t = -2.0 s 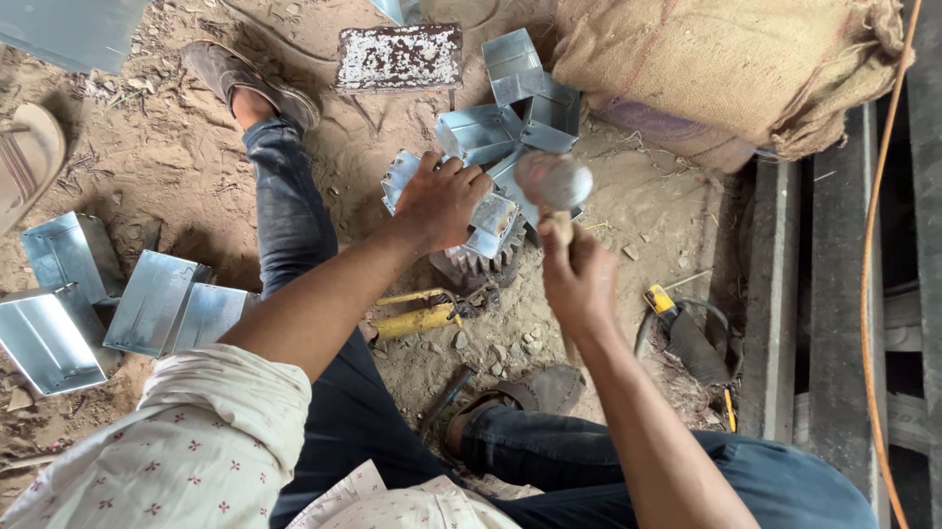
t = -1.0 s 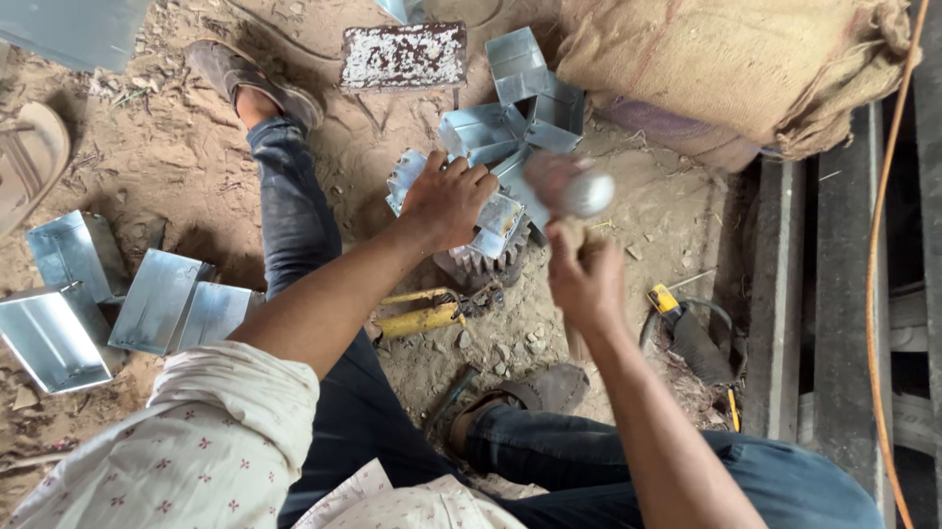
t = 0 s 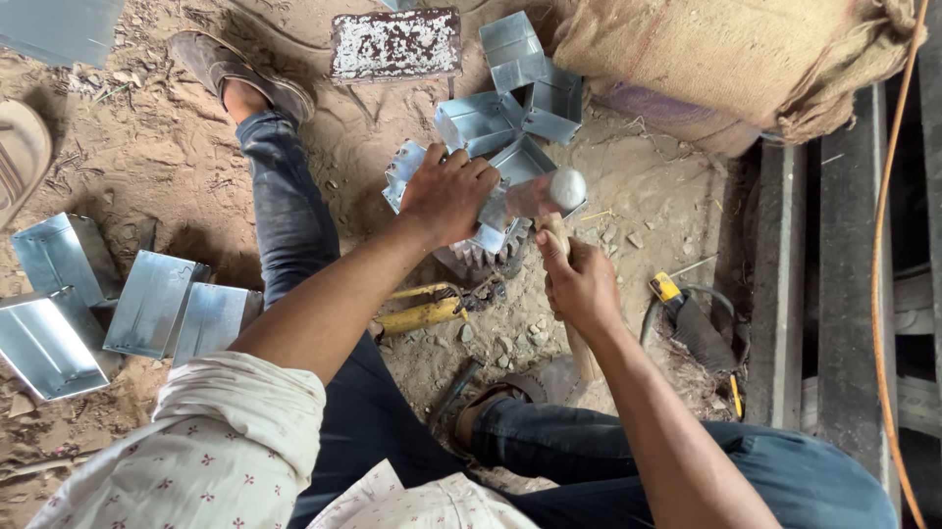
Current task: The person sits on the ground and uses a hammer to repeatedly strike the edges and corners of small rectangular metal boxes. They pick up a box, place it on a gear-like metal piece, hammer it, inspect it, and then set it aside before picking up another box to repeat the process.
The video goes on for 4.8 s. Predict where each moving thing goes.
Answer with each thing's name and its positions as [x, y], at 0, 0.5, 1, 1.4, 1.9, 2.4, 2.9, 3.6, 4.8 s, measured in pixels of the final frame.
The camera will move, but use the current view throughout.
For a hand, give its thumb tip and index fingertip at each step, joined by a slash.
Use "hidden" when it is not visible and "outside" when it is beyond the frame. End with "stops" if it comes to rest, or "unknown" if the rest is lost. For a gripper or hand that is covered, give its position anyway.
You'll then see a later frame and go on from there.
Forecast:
hammer with wooden handle: [552, 231] [546, 242] [565, 264] [640, 230] [597, 257] [575, 232] [556, 226] [516, 229] [582, 204]
rectangular welded metal box: [453, 198] [450, 198] [453, 205] [532, 200] [526, 219] [526, 207] [523, 213] [522, 213] [531, 215]
left hand: [466, 225]/[484, 180] [463, 210]/[486, 179] [465, 213]/[489, 177] [488, 200]/[493, 161] [491, 228]/[484, 193] [493, 228]/[478, 192] [492, 228]/[481, 194] [492, 220]/[482, 197] [495, 228]/[487, 196]
right hand: [541, 234]/[546, 272] [539, 250]/[547, 287] [551, 269]/[572, 295] [625, 236]/[609, 262] [583, 257]/[575, 284] [568, 241]/[553, 275] [543, 238]/[539, 281] [503, 236]/[514, 275] [563, 224]/[548, 246]

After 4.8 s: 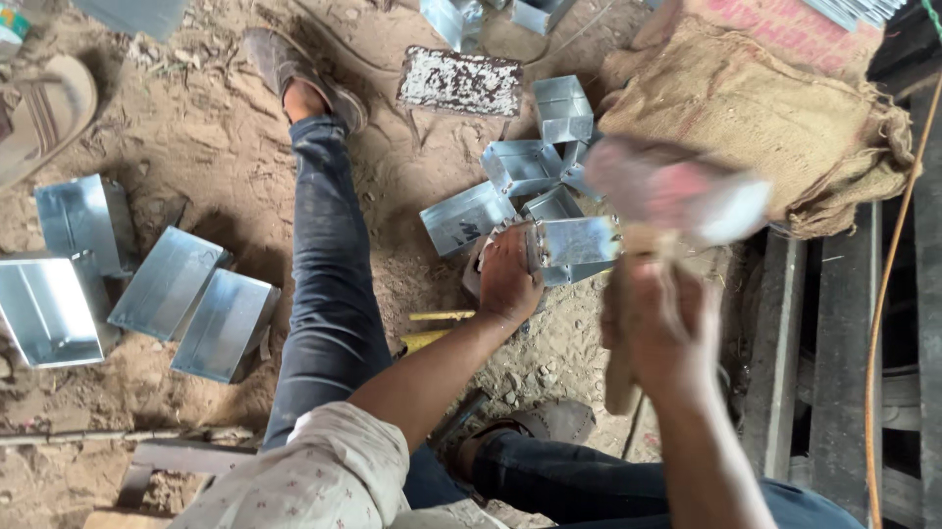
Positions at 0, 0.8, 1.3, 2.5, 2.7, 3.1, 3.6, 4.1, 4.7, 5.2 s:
hammer with wooden handle: [653, 250] [626, 255] [818, 288] [671, 263] [702, 252] [664, 260] [658, 276] [645, 285] [660, 279] [613, 309]
rectangular welded metal box: [571, 250] [562, 249] [555, 233] [516, 228] [517, 217] [514, 218] [514, 214] [510, 226] [502, 226] [499, 227]
left hand: [534, 256]/[532, 224] [536, 258]/[530, 220] [552, 208]/[569, 188] [529, 234]/[554, 202] [527, 226]/[547, 208] [524, 224]/[545, 207] [527, 218]/[540, 206] [526, 219]/[543, 202] [526, 222]/[531, 210] [522, 217]/[541, 203]
right hand: [633, 265]/[610, 283] [620, 264]/[608, 299] [765, 266]/[727, 300] [640, 257]/[623, 295] [664, 257]/[641, 285] [630, 269]/[611, 296] [619, 279]/[623, 311] [609, 281]/[617, 307] [621, 278]/[616, 303] [591, 305]/[591, 336]

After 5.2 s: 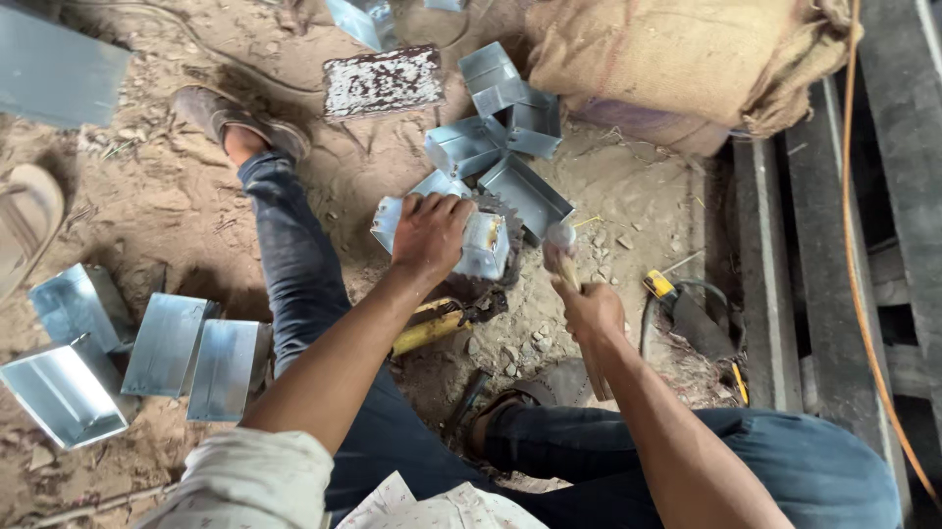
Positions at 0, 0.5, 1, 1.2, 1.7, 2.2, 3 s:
hammer with wooden handle: [570, 282] [555, 343] [557, 372] stops
rectangular welded metal box: [442, 235] [486, 258] [509, 254] [470, 249] [476, 256] [499, 233] [504, 280]
left hand: [460, 220]/[474, 200] [477, 259]/[473, 207] [447, 264]/[459, 213] [427, 243]/[425, 200] [451, 236]/[454, 220] [493, 266]/[477, 235] [451, 214]/[436, 258]
right hand: [558, 280]/[568, 309] [553, 370]/[563, 346] [547, 278]/[551, 261] [582, 249]/[560, 235] [521, 298]/[516, 259] [560, 251]/[526, 263] [602, 241]/[554, 254]

